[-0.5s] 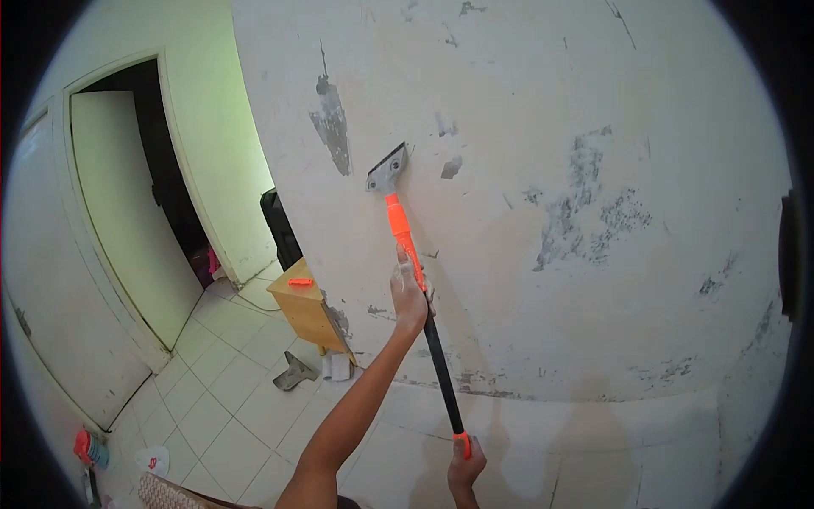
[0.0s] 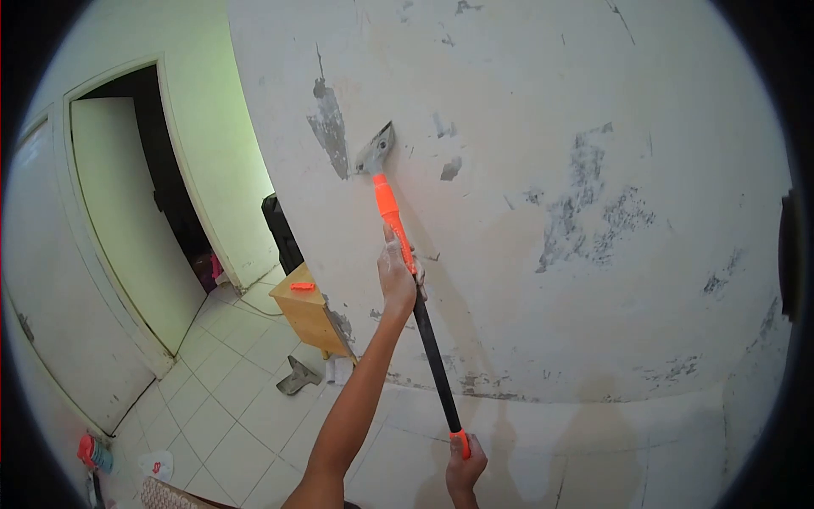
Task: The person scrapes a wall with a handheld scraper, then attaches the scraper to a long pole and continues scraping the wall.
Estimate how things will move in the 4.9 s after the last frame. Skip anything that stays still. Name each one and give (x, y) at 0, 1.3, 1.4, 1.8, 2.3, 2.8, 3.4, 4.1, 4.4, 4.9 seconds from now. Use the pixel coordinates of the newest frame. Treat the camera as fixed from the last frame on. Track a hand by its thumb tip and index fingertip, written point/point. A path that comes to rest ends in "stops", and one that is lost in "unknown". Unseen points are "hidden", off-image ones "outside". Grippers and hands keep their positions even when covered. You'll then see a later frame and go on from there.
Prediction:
long orange and black wall scraper: (417, 288) (408, 267) (415, 275) (412, 272) (416, 275) (413, 267) (398, 257) (411, 270) (390, 239) (397, 247)
left hand: (385, 233)/(411, 252) (372, 211)/(402, 229) (379, 221)/(408, 238) (381, 219)/(405, 237) (383, 223)/(411, 239) (375, 209)/(404, 228) (362, 194)/(389, 211) (370, 204)/(398, 219) (349, 173)/(381, 189) (361, 182)/(390, 196)
right hand: (458, 434)/(458, 439) (457, 420)/(461, 434) (457, 425)/(461, 433) (465, 422)/(463, 429) (466, 423)/(461, 424) (465, 420)/(460, 421) (452, 411)/(451, 415) (463, 424)/(462, 415) (452, 409)/(453, 401) (454, 417)/(454, 407)

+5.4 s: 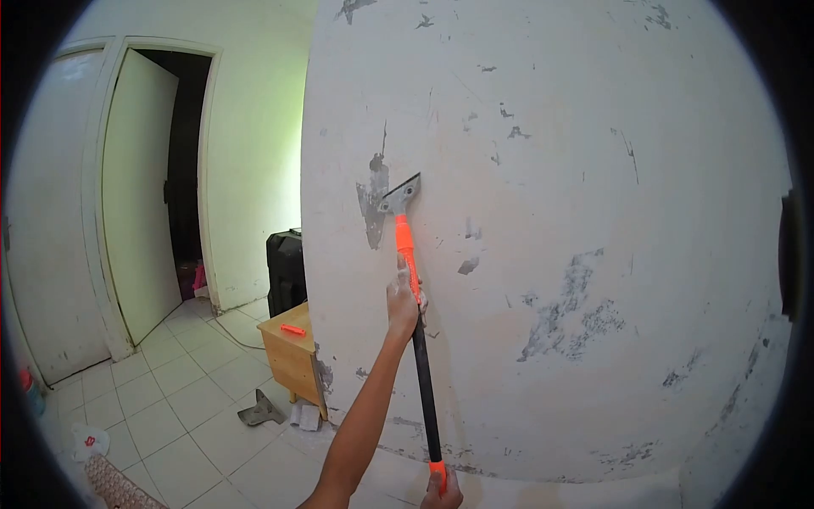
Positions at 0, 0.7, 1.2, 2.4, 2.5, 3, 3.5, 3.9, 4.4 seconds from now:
long orange and black wall scraper: (418, 326) (408, 307) (414, 321) (481, 424) (484, 425) (453, 406) (458, 414) (426, 405) (397, 409)
left hand: (398, 260)/(416, 278) (385, 236)/(406, 257) (390, 256)/(411, 276) (472, 399)/(480, 412) (474, 401)/(481, 415) (432, 379)/(445, 390) (437, 386)/(451, 397) (410, 365)/(424, 376) (420, 395)/(409, 392)
right hand: (437, 470)/(435, 464) (437, 456)/(436, 453) (444, 465)/(439, 463) outside outside (499, 502)/(505, 503) outside/(505, 508) (442, 507)/(454, 499) (435, 416)/(431, 405)

